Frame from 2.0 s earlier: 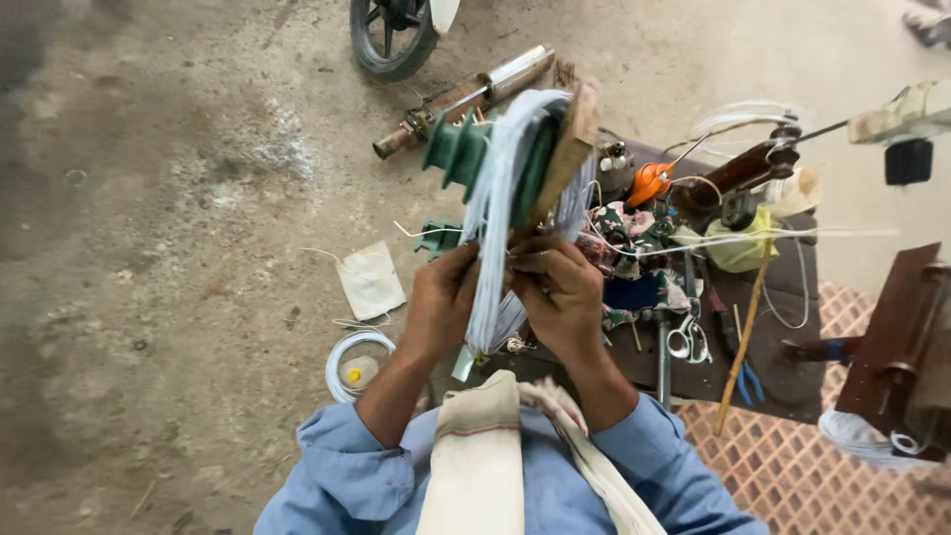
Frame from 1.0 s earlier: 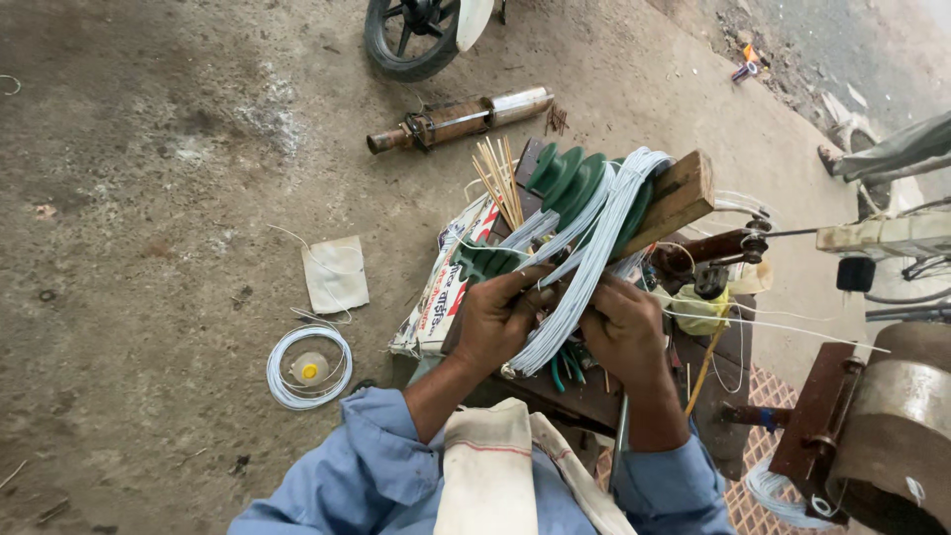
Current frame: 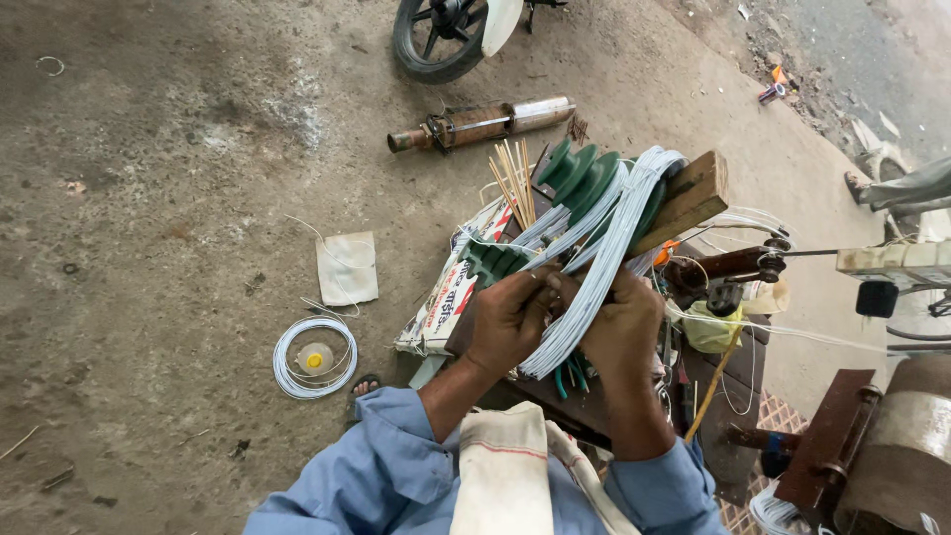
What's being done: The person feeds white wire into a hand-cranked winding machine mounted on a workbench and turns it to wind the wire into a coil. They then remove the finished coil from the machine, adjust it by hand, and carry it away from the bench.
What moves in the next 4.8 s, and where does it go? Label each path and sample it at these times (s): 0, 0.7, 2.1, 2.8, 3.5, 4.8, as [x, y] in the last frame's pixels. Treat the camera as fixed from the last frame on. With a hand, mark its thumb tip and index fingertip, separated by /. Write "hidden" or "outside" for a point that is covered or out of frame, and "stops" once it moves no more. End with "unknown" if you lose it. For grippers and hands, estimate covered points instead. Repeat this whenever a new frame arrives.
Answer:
white wire coil bundle: [602, 256] [601, 258] [590, 255] [590, 253] [589, 254] [532, 248]
green stepped spool: [580, 177] [583, 184] [573, 187] [574, 184] [575, 186] [513, 180]
wooden winding arm: [673, 211] [673, 218] [662, 232] [664, 225] [665, 226] [573, 223]
left hand: [548, 290]/[553, 271] [542, 301]/[552, 289] [539, 296]/[541, 290] [543, 298]/[541, 290] [542, 299]/[545, 286] [518, 283]/[510, 274]
right hand: [562, 280]/[573, 276] [554, 271]/[592, 259] [555, 278]/[576, 266] [544, 281]/[573, 272] [551, 285]/[576, 278] [554, 303]/[558, 287]

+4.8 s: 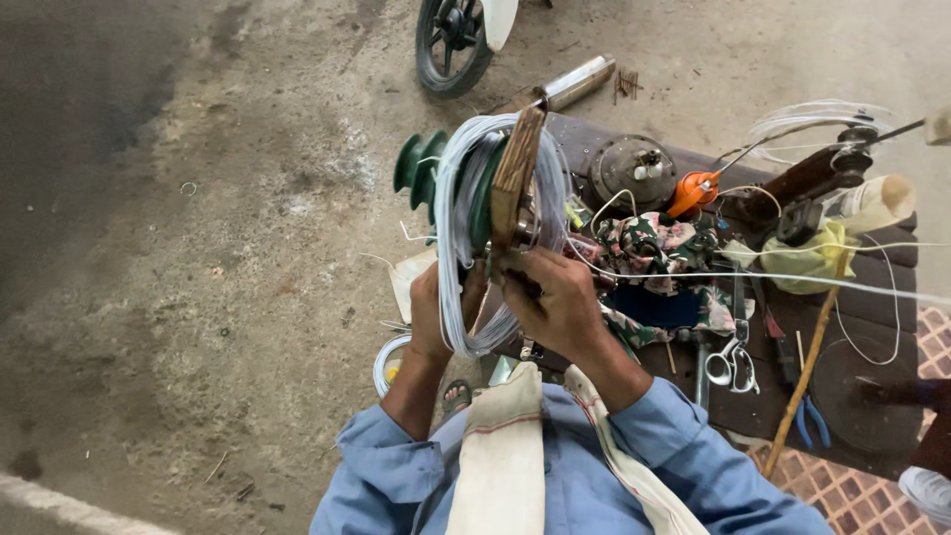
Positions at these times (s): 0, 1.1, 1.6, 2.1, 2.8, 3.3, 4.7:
white wire coil bundle: [475, 230] [423, 241] [448, 235] [480, 238] [507, 214] [512, 210] [519, 210]
green stepped spool: hidden [445, 274] [457, 272] [467, 272] [476, 295] [476, 294] [474, 328]
green stepped spool: [431, 171] [386, 173] [396, 175] [420, 177] [467, 142] [468, 141] [478, 139]
wooden winding arm: [513, 193] [453, 202] [469, 200] [506, 204] [521, 220] [524, 219] [522, 242]
green-handled pliers: hidden [611, 357] [593, 343] [625, 413] [510, 379] [505, 368] [502, 386]
left hand: [481, 268]/[475, 261] [433, 276]/[420, 256] [453, 274]/[455, 262] [474, 299]/[475, 282] [473, 309]/[469, 292] [480, 310]/[477, 294] [485, 303]/[462, 302]
right hand: [504, 280]/[501, 263] [621, 377]/[639, 378] [590, 354]/[604, 354] [609, 420]/[616, 429] [492, 395]/[495, 384] [487, 388]/[484, 387] [492, 397]/[505, 385]

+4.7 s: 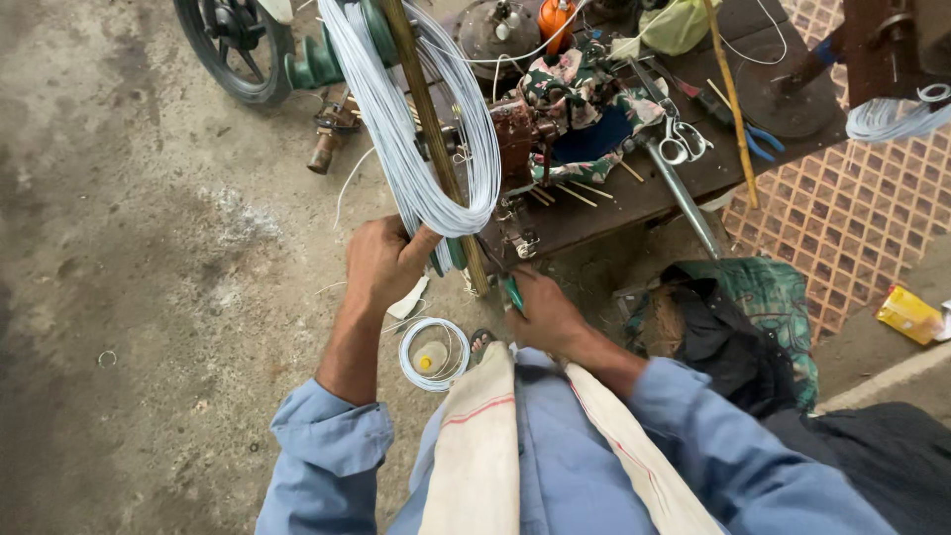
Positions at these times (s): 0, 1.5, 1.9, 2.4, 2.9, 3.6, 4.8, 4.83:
white wire coil bundle: [412, 119] [394, 129] [402, 126] [407, 117] [412, 117] [415, 118] [410, 110] [410, 110]
green-handled pliers: [508, 287] [590, 186] stops
left hand: [444, 222]/[423, 241] [432, 243]/[413, 250] [438, 239]/[407, 258] [442, 232]/[411, 254] [448, 233]/[418, 249] [454, 236]/[410, 257] stops
right hand: [507, 303]/[510, 286] [535, 234]/[538, 229] [475, 234]/[465, 235] [477, 227]/[469, 205] [481, 243]/[472, 233] [484, 236]/[474, 231] [479, 244]/[469, 231] [479, 246]/[468, 231]

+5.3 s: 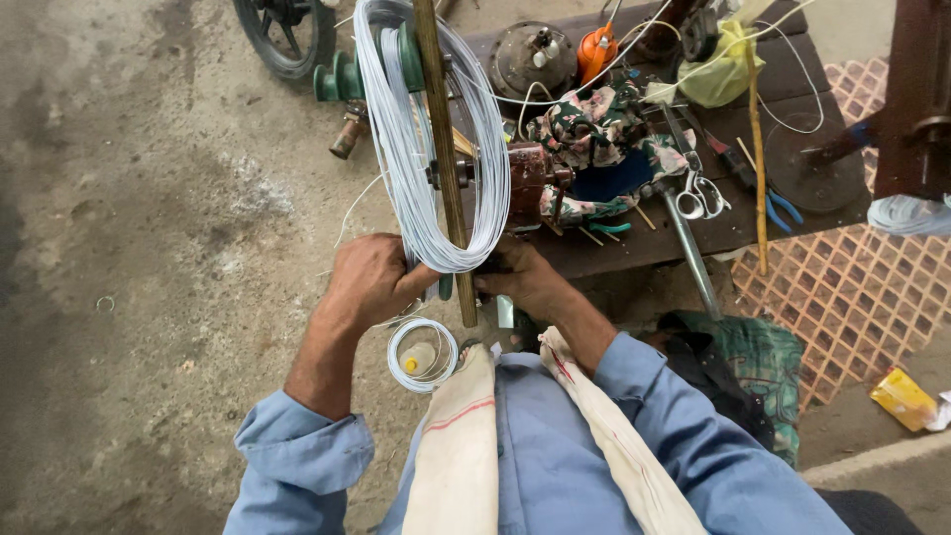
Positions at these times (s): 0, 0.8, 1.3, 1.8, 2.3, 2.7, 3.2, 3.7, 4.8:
white wire coil bundle: [431, 134] [423, 139] [409, 147] [410, 157] [438, 151] [437, 150] [445, 107] [393, 12] [126, 89]
green stepped spool: [444, 284] [434, 288] [428, 262] [431, 244] [417, 229] [406, 218] [401, 228] [395, 242] [284, 239]
green stepped spool: [346, 79] [346, 79] [342, 79] [334, 86] [344, 96] [354, 92] [325, 57] stops
wooden winding arm: [447, 163] [447, 163] [441, 164] [434, 144] [449, 117] [463, 109] [441, 165] stops
left hand: [445, 266]/[416, 278] [434, 268]/[403, 273] [426, 280]/[415, 266] [440, 272]/[411, 254] [442, 271]/[435, 252] [430, 277]/[419, 255] [417, 287]/[397, 266] [397, 225]/[381, 236] [236, 220]/[267, 240]
right hand: [477, 284]/[467, 252] [473, 279]/[463, 250] [565, 268]/[559, 258] [567, 239]/[565, 210] [489, 273]/[490, 245] [413, 294]/[413, 266] [502, 158]/[522, 163] [471, 9]/[492, 10] outside

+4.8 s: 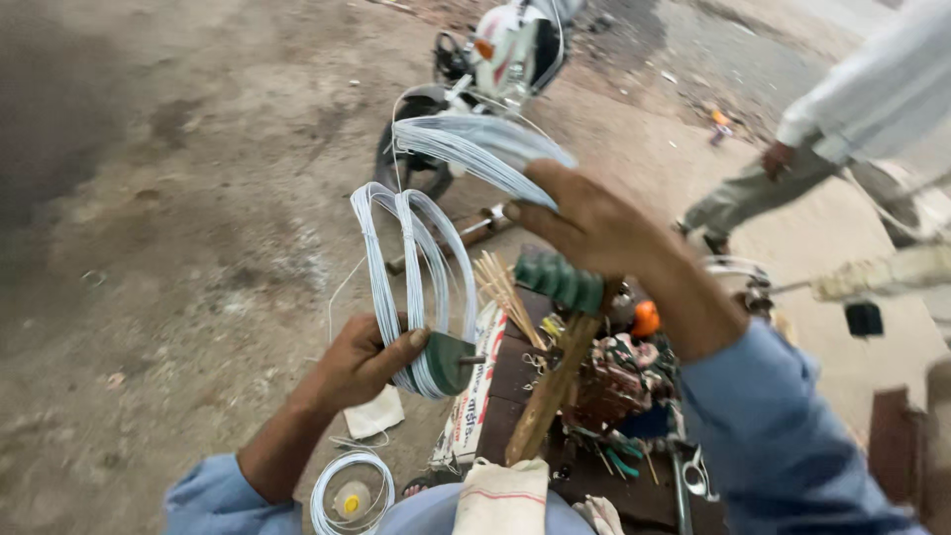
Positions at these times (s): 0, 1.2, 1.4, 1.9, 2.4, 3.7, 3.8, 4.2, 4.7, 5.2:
white wire coil bundle: [438, 238] outside outside outside outside outside outside outside outside [697, 528]
green stepped spool: [438, 364] outside outside outside outside outside outside outside outside outside
left hand: [421, 335]/[419, 356] outside outside outside outside outside outside outside outside outside
right hand: [506, 205]/[507, 179] outside outside outside outside outside outside outside outside outside

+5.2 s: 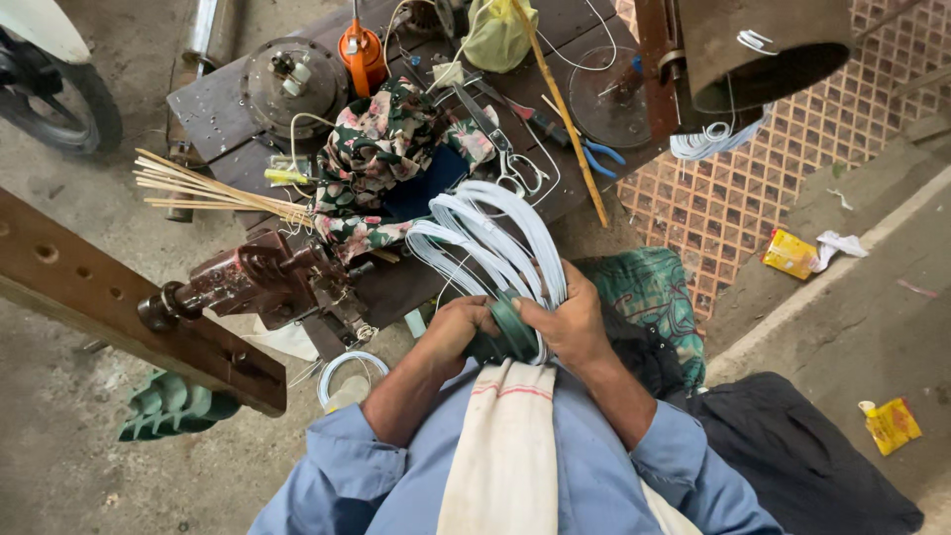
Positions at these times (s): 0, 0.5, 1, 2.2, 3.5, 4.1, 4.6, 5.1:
white wire coil bundle: [493, 256] [484, 248] [485, 245] [590, 233] [564, 288] [566, 270] [552, 312] [565, 308]
green stepped spool: [505, 328] [497, 320] [501, 316] [420, 259] [404, 271] stops
left hand: [492, 328]/[507, 313] [488, 324]/[496, 312] [485, 323]/[496, 310] [417, 267]/[406, 250] [482, 297]/[474, 244] [535, 208]/[532, 177] [573, 229]/[572, 198] [560, 239]/[564, 224]
right hand: [519, 300]/[524, 266] [519, 296]/[524, 269] [525, 286]/[532, 264] [634, 275]/[643, 243] [622, 347]/[643, 333] [576, 352]/[592, 305] [615, 335]/[613, 320] [589, 362]/[606, 332]

